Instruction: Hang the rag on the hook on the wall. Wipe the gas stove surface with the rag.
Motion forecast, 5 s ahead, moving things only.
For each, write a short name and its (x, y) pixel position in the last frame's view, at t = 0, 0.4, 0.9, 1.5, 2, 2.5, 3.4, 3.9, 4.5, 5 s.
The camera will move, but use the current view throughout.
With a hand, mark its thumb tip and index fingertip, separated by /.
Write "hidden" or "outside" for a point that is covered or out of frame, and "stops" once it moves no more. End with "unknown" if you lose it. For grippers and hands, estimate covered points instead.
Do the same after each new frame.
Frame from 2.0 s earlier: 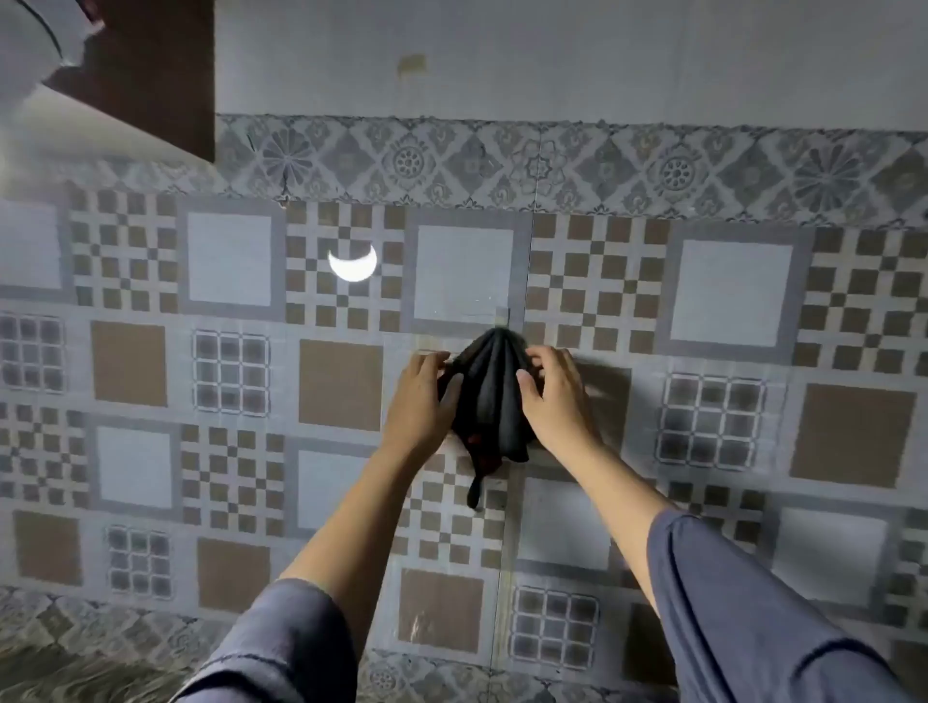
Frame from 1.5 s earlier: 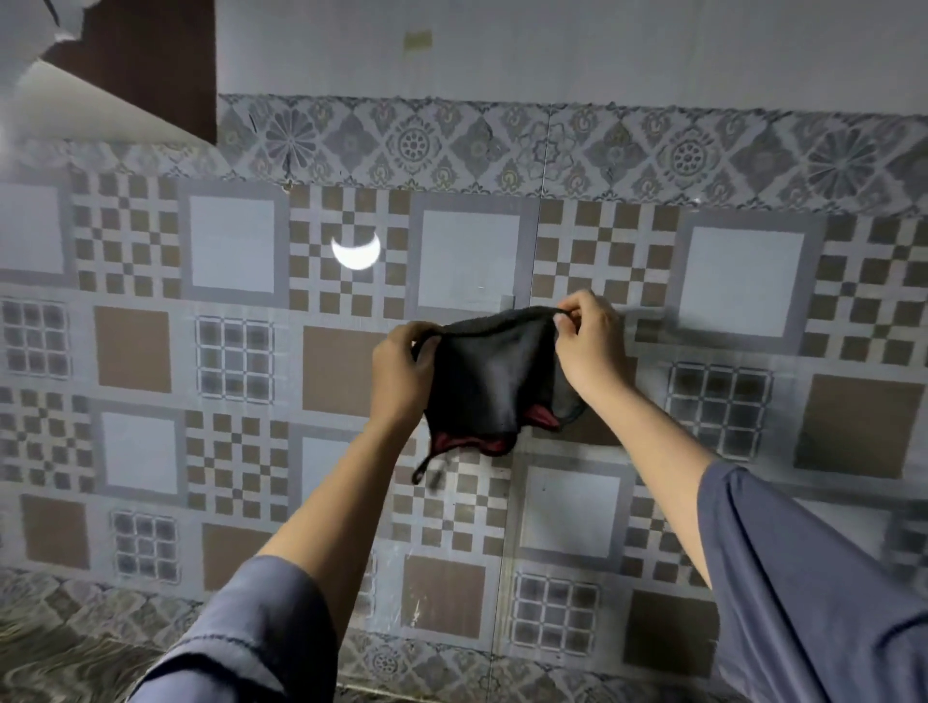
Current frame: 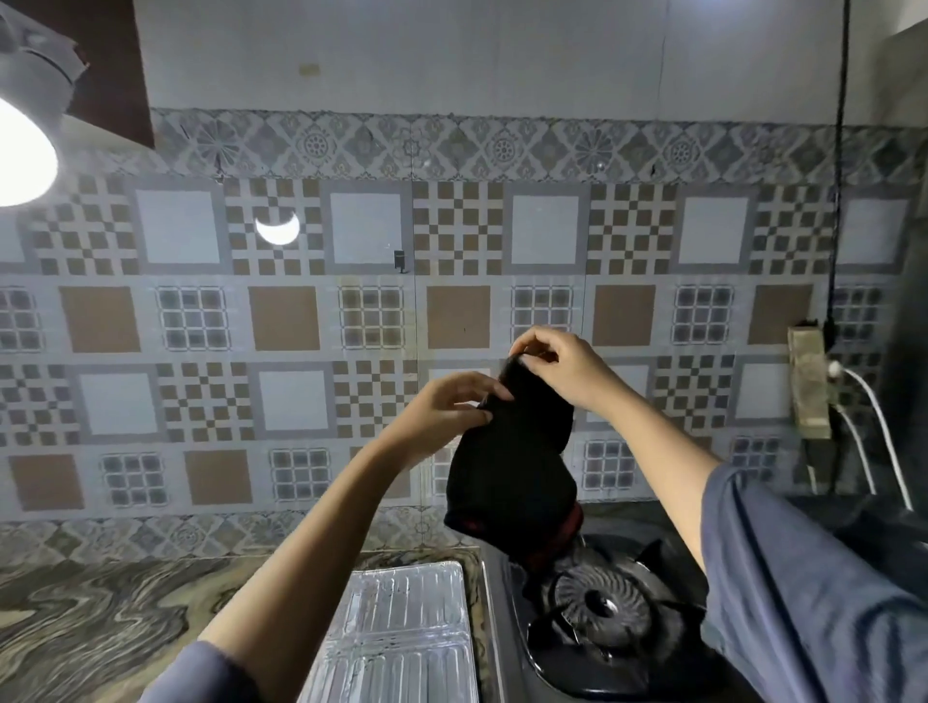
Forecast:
dark gray and red rag: (513, 464) (464, 478) (465, 479) (562, 461) (582, 444) (543, 476) (494, 524) (484, 528) (521, 525) (539, 518)
left hand: (486, 416)/(508, 397) (450, 422)/(477, 391) (428, 441)/(433, 406) (511, 429)/(510, 404) (539, 430)/(533, 412) (494, 533)/(481, 522) (490, 567)/(482, 553) (488, 571)/(485, 555) (488, 542)/(480, 522) (502, 527)/(492, 513)
right hand: (520, 356)/(510, 357) (500, 407)/(493, 388) (485, 439)/(476, 425) (574, 416)/(562, 405) (586, 406)/(577, 399) (545, 438)/(540, 443) (482, 533)/(464, 513) (467, 534)/(454, 526) (514, 518)/(504, 501) (534, 511)/(524, 499)

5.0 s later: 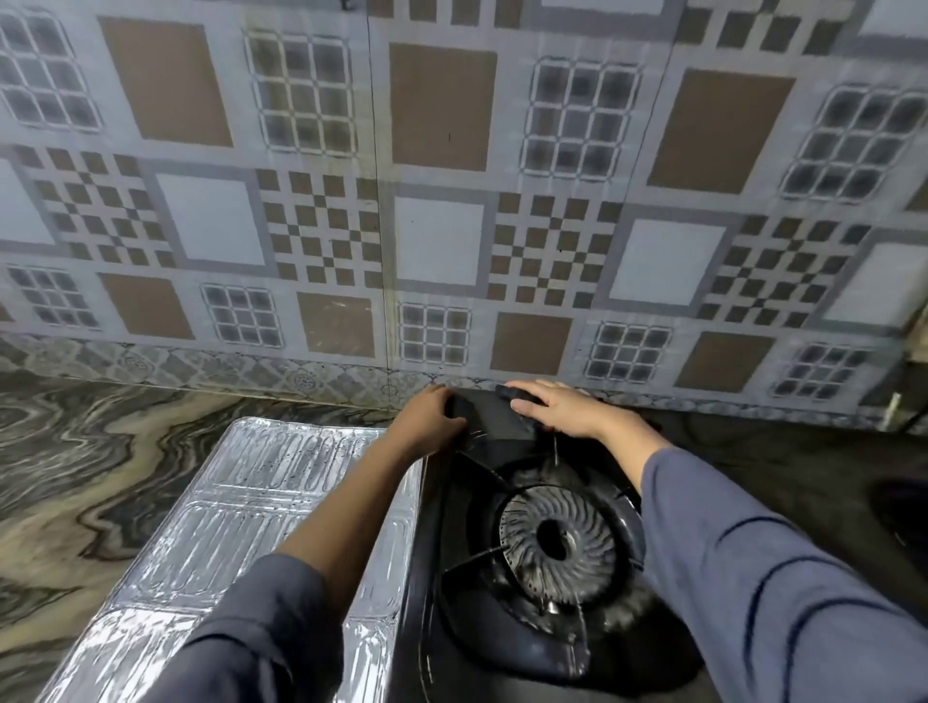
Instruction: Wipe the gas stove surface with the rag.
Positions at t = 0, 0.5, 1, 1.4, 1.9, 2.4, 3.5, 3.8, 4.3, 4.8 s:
dark gray and red rag: (516, 412) (623, 426) (708, 440) (755, 445) (804, 454) (827, 444) outside outside (901, 449) (818, 437)
left hand: (463, 419)/(458, 398) (511, 414)/(497, 406) (622, 416)/(605, 406) (695, 421)/(673, 408) (725, 420)/(704, 410) (744, 427)/(726, 409) (765, 425)/(748, 416) (766, 427)/(747, 416) (747, 433)/(727, 413) (707, 432)/(686, 408)
right hand: (510, 405)/(505, 384) (597, 412)/(588, 391) (678, 423)/(663, 400) (732, 428)/(713, 403) (777, 443)/(751, 405) (809, 442)/(774, 411) (921, 451)/(904, 416) outside/(927, 421) (890, 452)/(866, 421) (827, 438)/(817, 412)

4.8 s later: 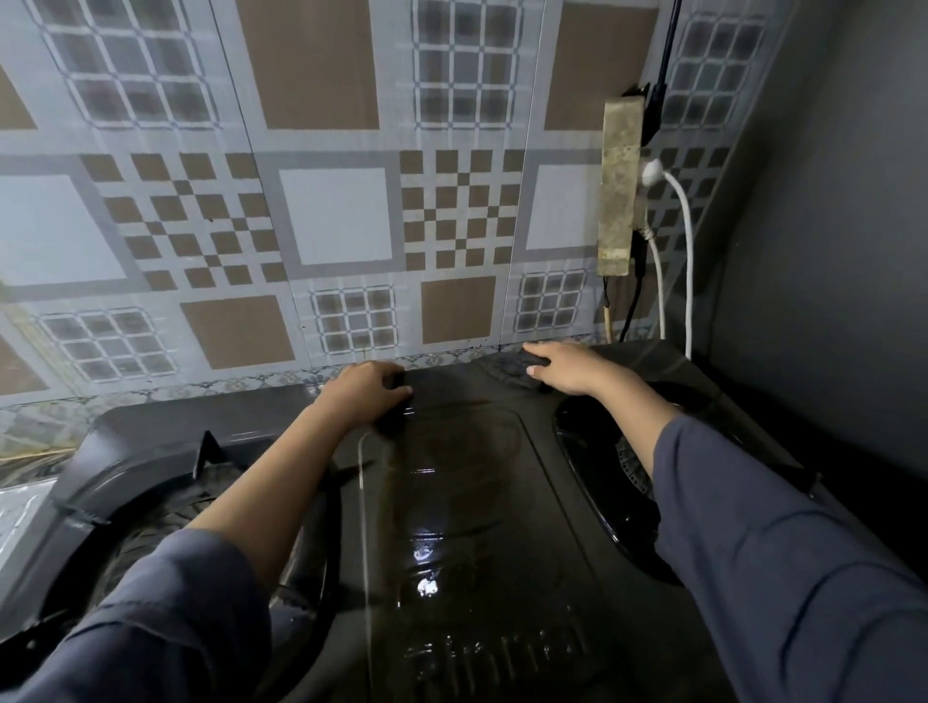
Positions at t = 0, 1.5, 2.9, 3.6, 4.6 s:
dark gray and red rag: (525, 367) (409, 388) (469, 402) (480, 416) (429, 420)
left hand: (411, 389)/(403, 367) (261, 403)/(265, 390) (333, 399)/(333, 387) (392, 419)/(389, 400) (384, 492)/(387, 455)
right hand: (525, 366)/(527, 342) (373, 399)/(384, 374) (468, 419)/(469, 393) (461, 418)/(477, 387) (410, 429)/(401, 403)

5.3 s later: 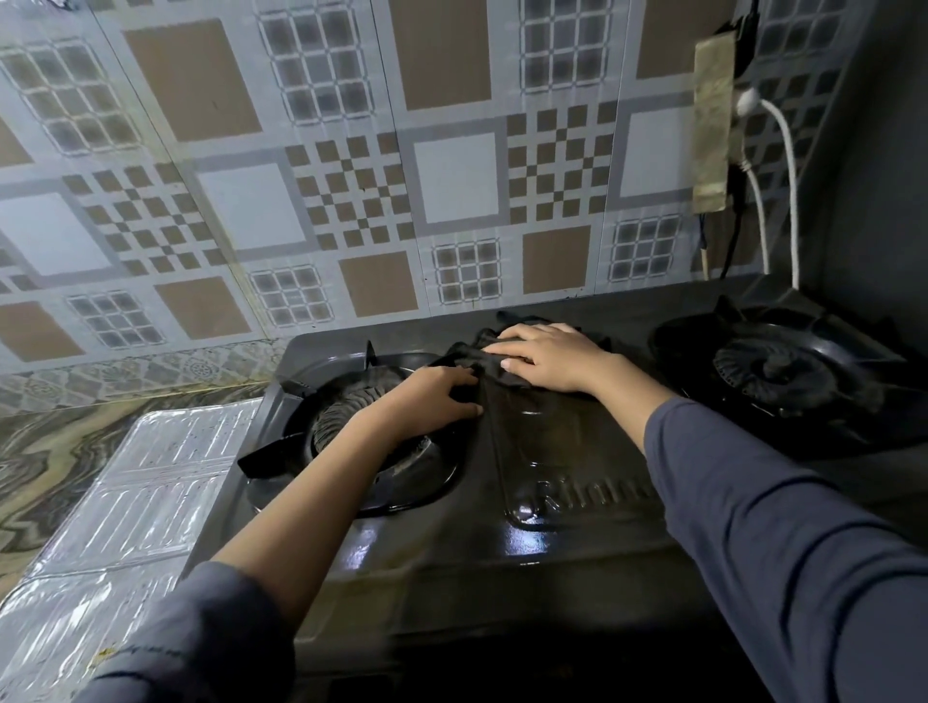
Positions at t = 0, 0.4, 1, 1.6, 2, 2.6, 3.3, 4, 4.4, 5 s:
dark gray and red rag: (515, 352) (577, 338) (545, 382) (601, 405) (542, 409) (646, 458) (601, 462) (556, 486) (511, 513) (703, 515)
left hand: (482, 405)/(484, 374) (478, 404)/(484, 382) (473, 406)/(477, 396) (473, 407)/(479, 396) (470, 406)/(473, 401) (471, 409)/(474, 404) (473, 404)/(480, 402) (473, 403)/(475, 405) (471, 405)/(473, 403) (558, 429)/(542, 428)
right hand: (504, 356)/(487, 343) (560, 345)/(563, 331) (536, 386)/(534, 365) (572, 396)/(583, 372) (512, 412)/(509, 386) (608, 441)/(621, 415) (582, 473)/(575, 434) (511, 475)/(523, 437) (473, 524)/(467, 485) (695, 530)/(674, 486)

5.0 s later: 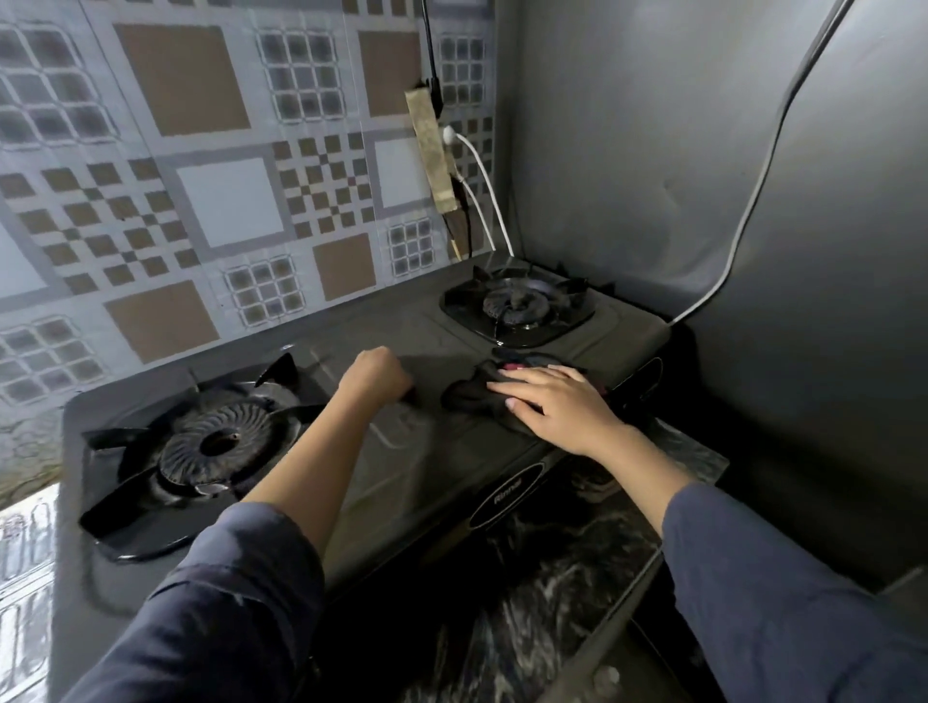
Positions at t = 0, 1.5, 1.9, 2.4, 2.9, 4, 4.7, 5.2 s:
dark gray and red rag: (510, 388) (619, 351) (574, 383) (544, 394) (510, 391) (349, 489) (132, 626) (144, 658)
left hand: (404, 379)/(391, 386) (434, 389)/(421, 372) (419, 414)/(411, 397) (422, 423)/(413, 419) (460, 484)/(434, 436) (250, 695)/outside outside outside
right hand: (510, 398)/(490, 381) (612, 351)/(614, 340) (561, 386)/(564, 371) (527, 400)/(523, 378) (492, 407)/(476, 383) (318, 536)/(299, 490) (68, 701)/(42, 645) outside

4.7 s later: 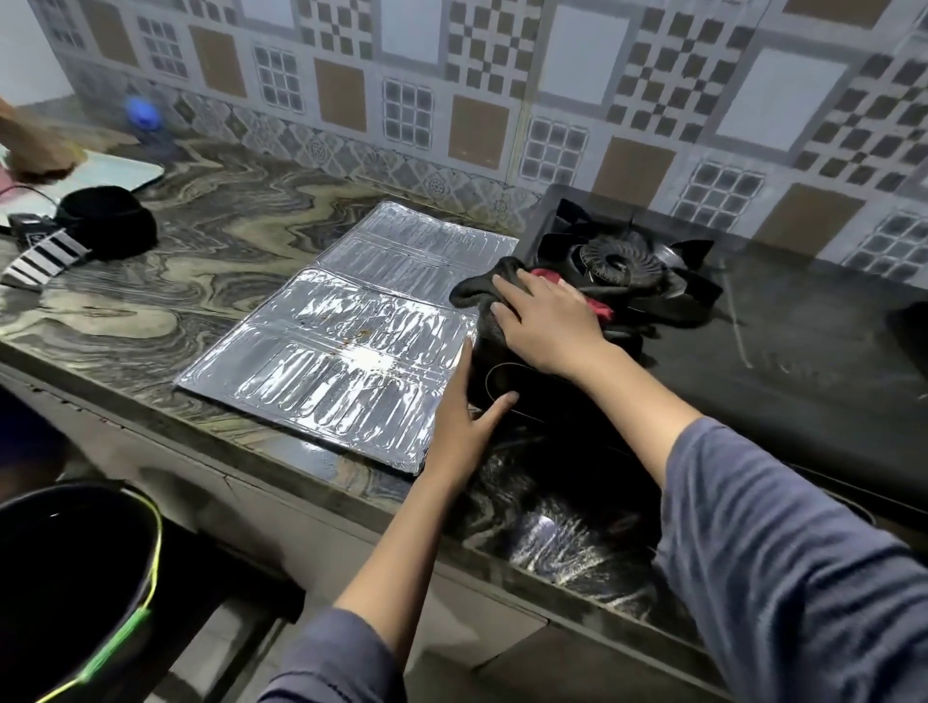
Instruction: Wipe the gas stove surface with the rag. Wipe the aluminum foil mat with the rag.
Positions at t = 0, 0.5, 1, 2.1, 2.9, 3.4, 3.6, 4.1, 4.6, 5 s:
dark gray and red rag: (529, 302) (527, 318) (621, 359) (828, 427) (882, 400) (643, 240) (565, 183) (465, 158) (470, 260) (482, 262)
left hand: (516, 394)/(472, 340) (515, 395)/(476, 345) (516, 395)/(483, 349) (520, 396)/(474, 351) (481, 390)/(464, 347) (397, 284)/(389, 245) (364, 250)/(356, 221) (332, 220)/(334, 205) (352, 249)/(345, 225) (355, 253)/(346, 231)
right hand: (494, 302)/(495, 274) (493, 344)/(478, 321) (591, 385)/(569, 343) (784, 441)/(775, 402) (875, 374)/(871, 350) (666, 198)/(654, 187) (574, 153)/(569, 145) (469, 129)/(472, 132) (480, 228)/(493, 232) (477, 250)/(490, 250)

